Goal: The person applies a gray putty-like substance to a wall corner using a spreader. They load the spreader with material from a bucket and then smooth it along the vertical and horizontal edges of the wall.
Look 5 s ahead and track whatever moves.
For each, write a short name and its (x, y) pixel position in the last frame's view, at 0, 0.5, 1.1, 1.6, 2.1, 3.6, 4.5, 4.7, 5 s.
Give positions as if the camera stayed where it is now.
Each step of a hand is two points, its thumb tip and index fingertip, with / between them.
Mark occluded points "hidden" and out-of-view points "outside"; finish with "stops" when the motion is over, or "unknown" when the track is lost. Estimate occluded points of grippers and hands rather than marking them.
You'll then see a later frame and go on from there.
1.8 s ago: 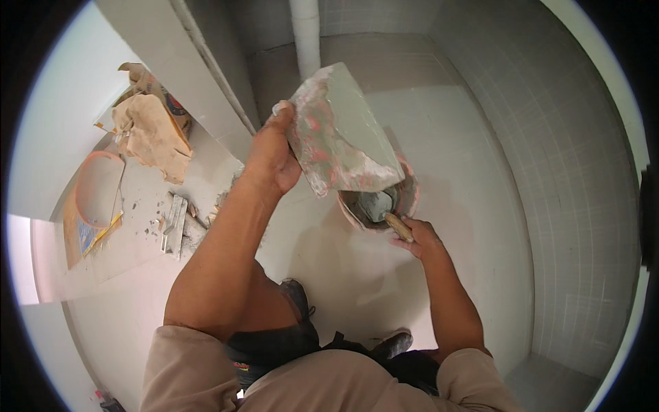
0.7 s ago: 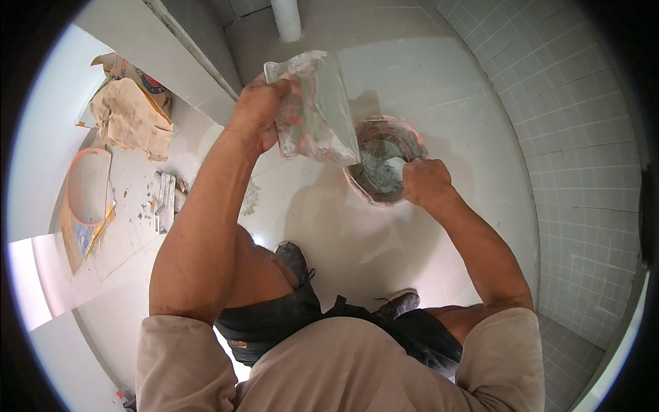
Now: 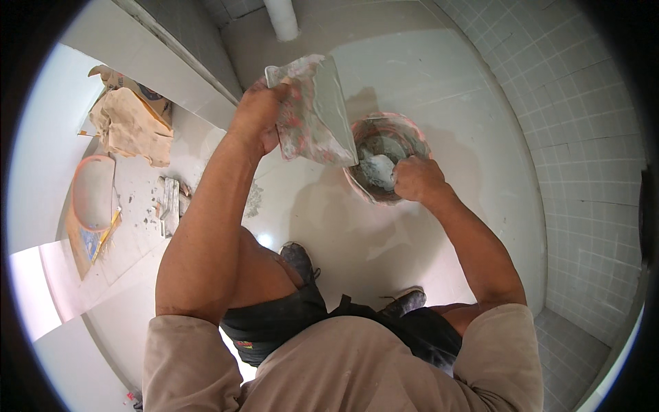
pink plastic spreader coated in gray putty: (312, 110) (318, 115) (359, 126) (372, 119) (367, 124) (526, 182) (607, 198) (613, 214) (617, 224)
metal trowel with wooden handle: (385, 173) (413, 173) (447, 117) (434, 143) (447, 123) hidden (348, 166) stops
left hand: (291, 81)/(295, 81) (297, 83)/(301, 87) (334, 87)/(343, 92) (339, 86)/(353, 90) (335, 86)/(351, 91) (507, 155)/(506, 149) unknown
right hand: (406, 182)/(408, 177) (436, 189)/(430, 186) (459, 168)/(458, 143) (436, 184)/(442, 158) (443, 176)/(452, 149) (513, 200)/(517, 189) (602, 213)/(604, 191) (607, 231)/(612, 210) (615, 242)/(621, 222)

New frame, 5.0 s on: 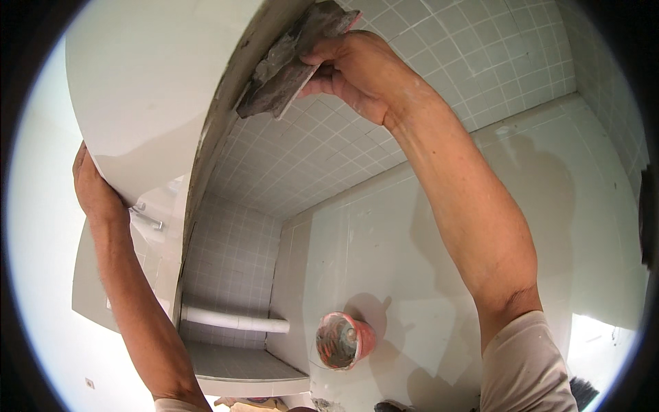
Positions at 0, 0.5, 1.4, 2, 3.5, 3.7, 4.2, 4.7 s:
pink plastic spreader coated in gray putty: (291, 62) (302, 54) (350, 79) (291, 91) (307, 29) (399, 58) (338, 29) (343, 50)
left hand: (95, 137)/(107, 126) (96, 130)/(109, 121) (94, 135)/(110, 126) (92, 141)/(110, 131) (95, 135)/(114, 128) (100, 131)/(120, 124) (93, 146)/(112, 135) (101, 133)/(121, 124)
right hand: (308, 47)/(296, 48) (322, 31)/(306, 33) (362, 90)/(361, 78) (287, 126)/(291, 103) outside (438, 54)/(425, 20) (344, 37)/(346, 24) (314, 93)/(315, 68)

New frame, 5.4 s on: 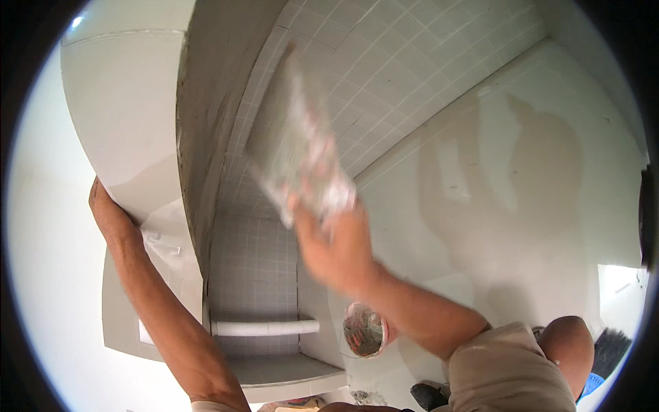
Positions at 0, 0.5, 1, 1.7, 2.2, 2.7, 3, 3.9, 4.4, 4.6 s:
pink plastic spreader coated in gray putty: (295, 142) (261, 77) (265, 236) (219, 202) (196, 216) (209, 282) (236, 236) (262, 210) (243, 165) (223, 163)
left hand: (104, 169)/(119, 158) (101, 175)/(118, 165) (106, 167)/(121, 157) (97, 173)/(106, 160) (97, 166)/(107, 153) (86, 161)/(92, 150) (88, 167)/(94, 153) (93, 176)/(100, 165) (89, 178)/(95, 167) (87, 177)/(93, 164)
right hand: (294, 200)/(296, 168) (258, 121)/(257, 100) (281, 273)/(272, 249) (213, 246)/(215, 224) (193, 269)/(197, 234) (222, 325)/(217, 291) (238, 246)/(238, 239) (301, 190)/(287, 179) (238, 180)/(240, 171) (210, 183)/(208, 171)

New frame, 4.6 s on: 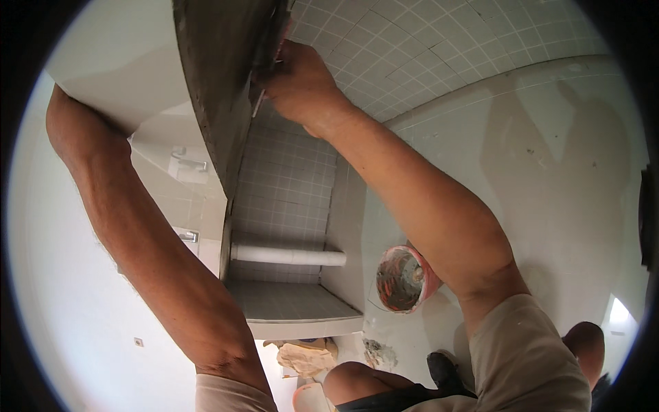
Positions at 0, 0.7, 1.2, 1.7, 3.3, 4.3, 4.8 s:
pink plastic spreader coated in gray putty: (269, 51) (269, 87) (281, 25) (288, 109) (274, 33) (302, 8) (233, 71)
left hand: (68, 77)/(81, 63) (66, 93)/(78, 75) (72, 86)/(91, 70) (73, 78)/(94, 64) (63, 103)/(71, 89) (74, 98)/(85, 82) (82, 71)/(107, 55)
right hand: (246, 75)/(245, 62) (290, 71)/(281, 71) (294, 3)/(284, 1) (298, 187)/(303, 145) (272, 63)/(267, 48) (319, 2)/outside (251, 188)/(240, 103)

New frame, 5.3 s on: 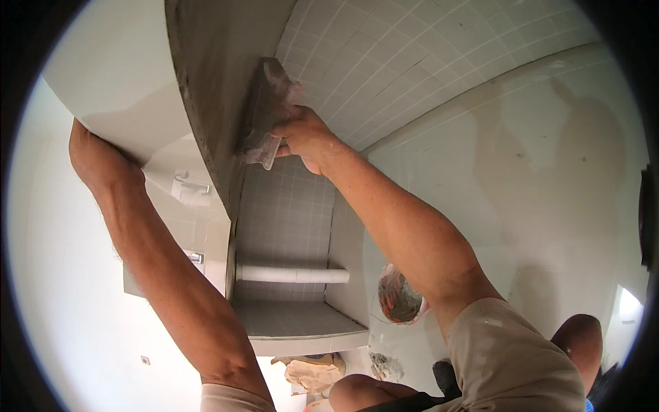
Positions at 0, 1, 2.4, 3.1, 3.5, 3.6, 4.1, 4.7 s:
pink plastic spreader coated in gray putty: (270, 111) (250, 86) outside outside outside outside outside (187, 153)
left hand: (91, 109)/(111, 92) (96, 96)/(122, 78) (107, 83)/(139, 73) (91, 111)/(116, 92) (92, 119)/(115, 101) (93, 125)/(116, 107) (93, 125)/(111, 107) (94, 116)/(119, 98)
right hand: (271, 129)/(269, 120) (244, 199)/(251, 115) unknown

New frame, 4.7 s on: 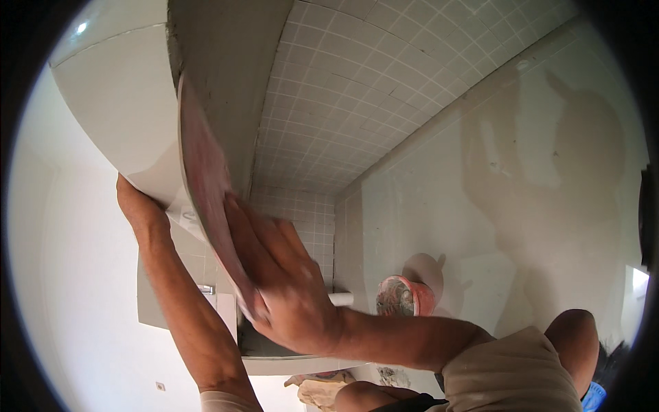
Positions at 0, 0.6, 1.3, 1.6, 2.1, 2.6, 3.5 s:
pink plastic spreader coated in gray putty: (211, 196) (265, 88) (283, 160) (256, 146) (275, 218) (255, 212) (504, 23)
left hand: (125, 161)/(143, 146) (116, 161)/(131, 147) (118, 160)/(131, 147) (115, 161)/(127, 146) (128, 140)/(142, 126) (129, 148)/(144, 134) (118, 184)/(127, 162)
right hand: (245, 266)/(239, 213) (264, 127)/(262, 104) (285, 191)/(290, 180) (255, 179)/(252, 165) (281, 267)/(278, 242) (260, 221)/(258, 213) (581, 48)/(536, 7)

